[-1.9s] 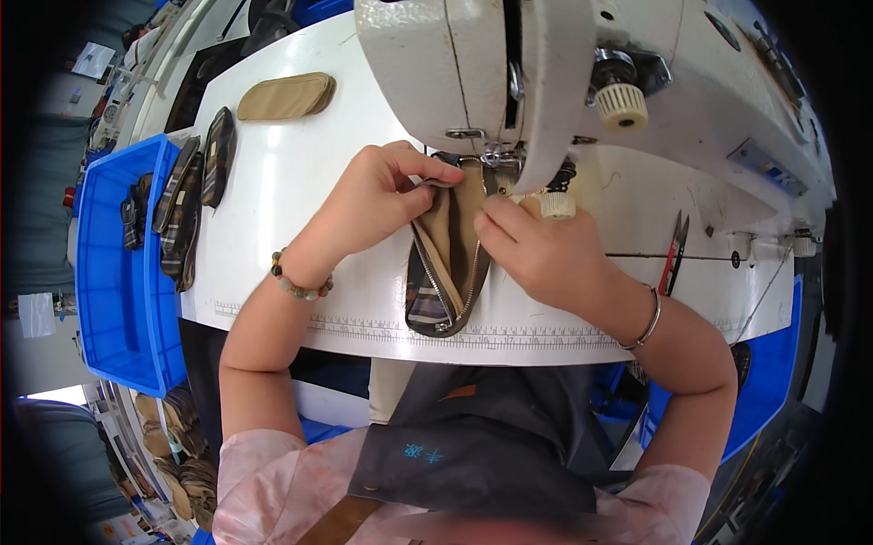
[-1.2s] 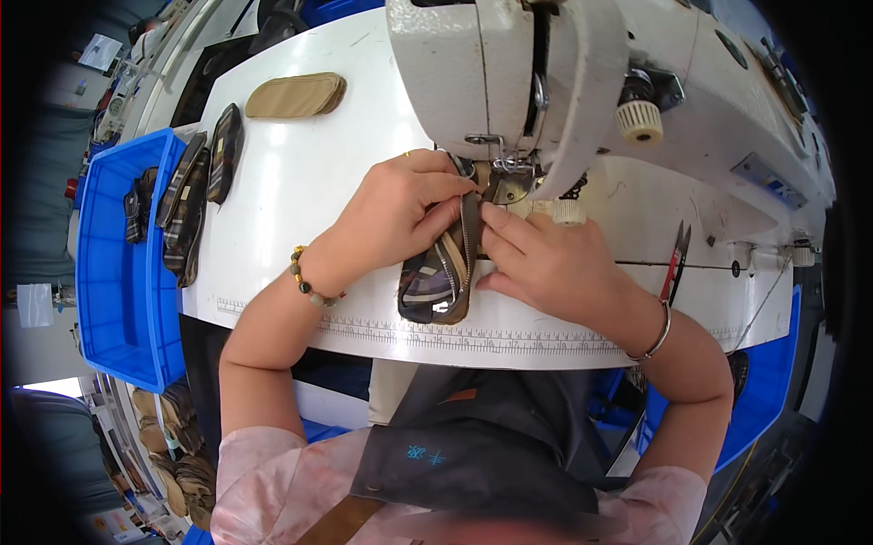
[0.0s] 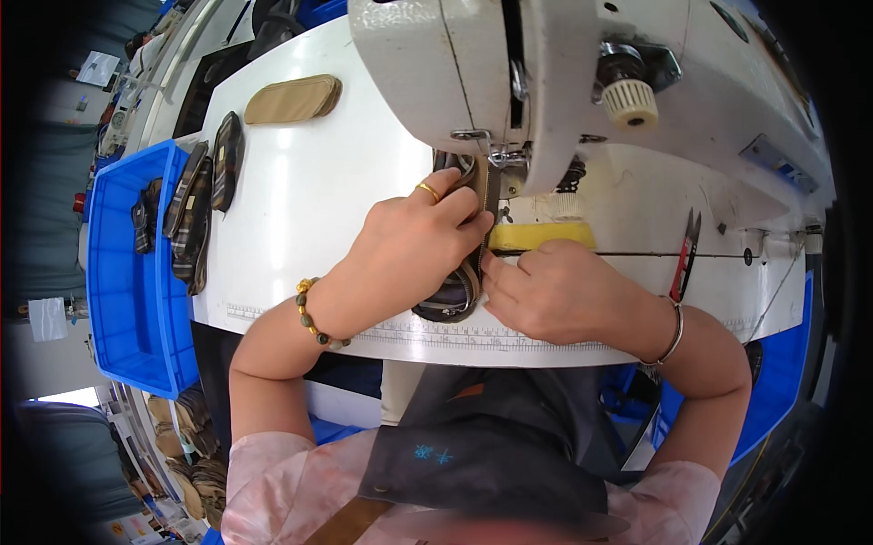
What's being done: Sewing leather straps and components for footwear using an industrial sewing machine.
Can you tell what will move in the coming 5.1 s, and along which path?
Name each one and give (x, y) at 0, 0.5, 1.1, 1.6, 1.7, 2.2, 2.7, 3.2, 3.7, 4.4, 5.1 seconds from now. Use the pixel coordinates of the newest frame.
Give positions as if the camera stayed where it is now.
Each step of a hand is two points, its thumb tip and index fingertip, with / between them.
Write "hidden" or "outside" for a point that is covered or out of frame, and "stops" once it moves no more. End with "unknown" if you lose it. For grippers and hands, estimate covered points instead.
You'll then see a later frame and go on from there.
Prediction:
plaid zip pouch with tan lining: (461, 252) (455, 237) (465, 250) (466, 226) (467, 217) (441, 199) (448, 196) (458, 191) (455, 166) (436, 170) (426, 161)
left hand: (462, 235)/(485, 215) (461, 238)/(473, 221) (473, 245)/(490, 229) (476, 211)/(488, 195) (480, 231)/(479, 218) (448, 248)/(482, 229) (463, 256)/(482, 238) (469, 254)/(488, 243) (472, 209)/(489, 194) (460, 225)/(480, 196) (471, 217)/(475, 210)
right hand: (511, 301)/(506, 280) (499, 281)/(494, 257) (513, 288)/(510, 263) (515, 247)/(521, 246) (516, 250)/(522, 247) (502, 285)/(504, 271) (509, 286)/(504, 272) (516, 296)/(520, 289) (517, 248)/(511, 230) (515, 248)/(515, 239) (515, 248)/(510, 237)

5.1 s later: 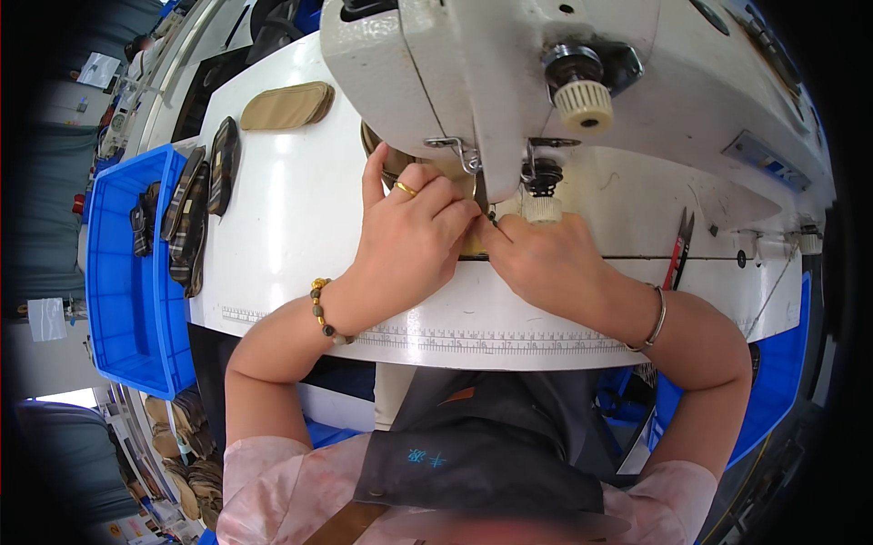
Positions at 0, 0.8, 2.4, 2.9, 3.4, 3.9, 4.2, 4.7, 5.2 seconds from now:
plaid zip pouch with tan lining: (416, 166) (410, 160) (397, 154) (392, 156) (397, 149) (391, 145) (392, 152) (390, 163) (388, 176)
left hand: (460, 222)/(464, 215) (467, 224)/(475, 213) (463, 221)/(471, 200) (476, 216)/(477, 190) (448, 206)/(461, 183) (446, 205)/(463, 189) (449, 207)/(461, 193) (453, 213)/(454, 207) (461, 217)/(460, 205)
right hand: (504, 252)/(499, 242) (504, 252)/(494, 237) (516, 231)/(509, 221) (521, 211)/(499, 188) (522, 230)/(531, 227) (516, 226)/(530, 222) (518, 235)/(515, 225) (506, 235)/(519, 229) (518, 229)/(524, 228)

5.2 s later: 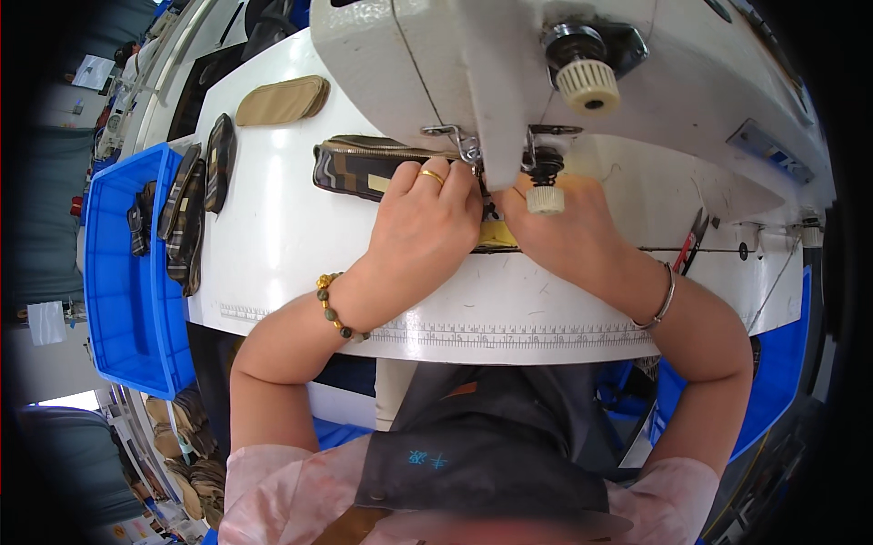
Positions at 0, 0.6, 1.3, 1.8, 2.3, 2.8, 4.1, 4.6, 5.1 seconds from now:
plaid zip pouch with tan lining: (385, 169) (365, 162) (371, 160) (376, 175) (370, 166) (360, 228) hidden hidden hidden
tan oval fabric panel: (281, 101) (281, 101) (281, 101) (281, 101) (281, 101) (281, 101) (295, 97) (289, 114) (403, 219)
left hand: (459, 209)/(458, 198) (445, 206)/(468, 182) (443, 200)/(468, 176) (450, 211)/(467, 185) (445, 196)/(462, 166) (399, 270)/(416, 240) (311, 104)/(303, 105) (324, 125)/(314, 133) (277, 146)/(258, 144)
right hand: (518, 221)/(524, 221) (515, 218)/(518, 217) (506, 217)/(521, 216) (511, 219)/(519, 219) (510, 219)/(518, 219) (487, 232)/(496, 233) (704, 316)/(709, 301) (496, 268)/(473, 256) (483, 295)/(473, 243)

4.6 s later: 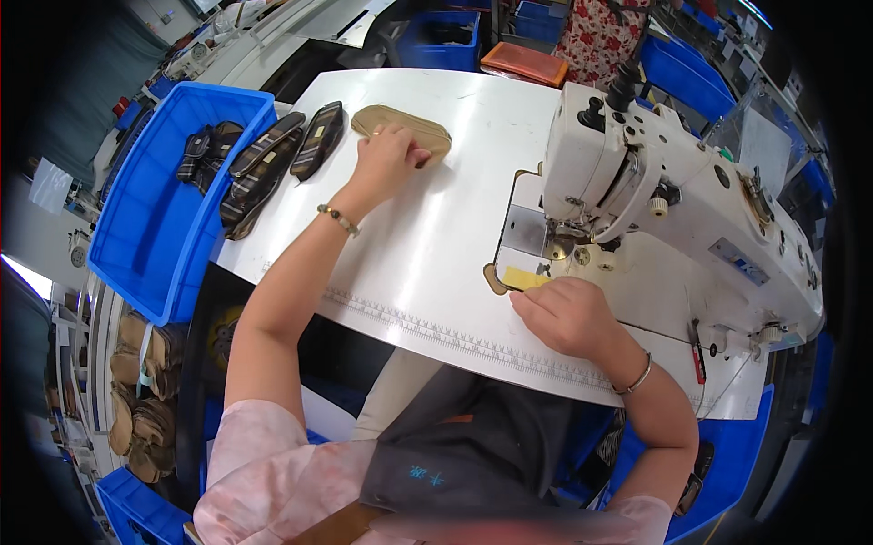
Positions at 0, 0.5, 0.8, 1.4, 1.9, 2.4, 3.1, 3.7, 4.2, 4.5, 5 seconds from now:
tan oval fabric panel: (401, 132) (475, 253) (472, 256) (479, 256) (479, 256) (479, 256) (479, 256) (488, 262) (480, 266) (470, 253) (470, 248)
plaid zip pouch shell: (318, 140) (318, 140) (323, 132) (477, 330) (486, 361) (486, 358) (490, 351) (443, 272) (467, 279) (466, 265) (466, 263)
left hand: (425, 155)/(413, 157) (380, 153)/(362, 142) (314, 154)/(306, 148) (453, 347)/(462, 309) (493, 351)/(499, 324) (504, 313)/(498, 312) (504, 282)/(489, 308) (496, 264)/(481, 261) (512, 269)/(513, 267) (516, 259)/(516, 257) (527, 252)/(523, 260)
right hand: (532, 313)/(522, 297) (513, 333)/(520, 291) (521, 313)/(534, 293) (518, 325)/(507, 313) (503, 374)/(511, 360) (511, 341)/(517, 337) (519, 352)/(535, 352) (527, 318)/(525, 302) (536, 327)/(531, 301) (532, 315)/(530, 292) (532, 293)/(535, 285)

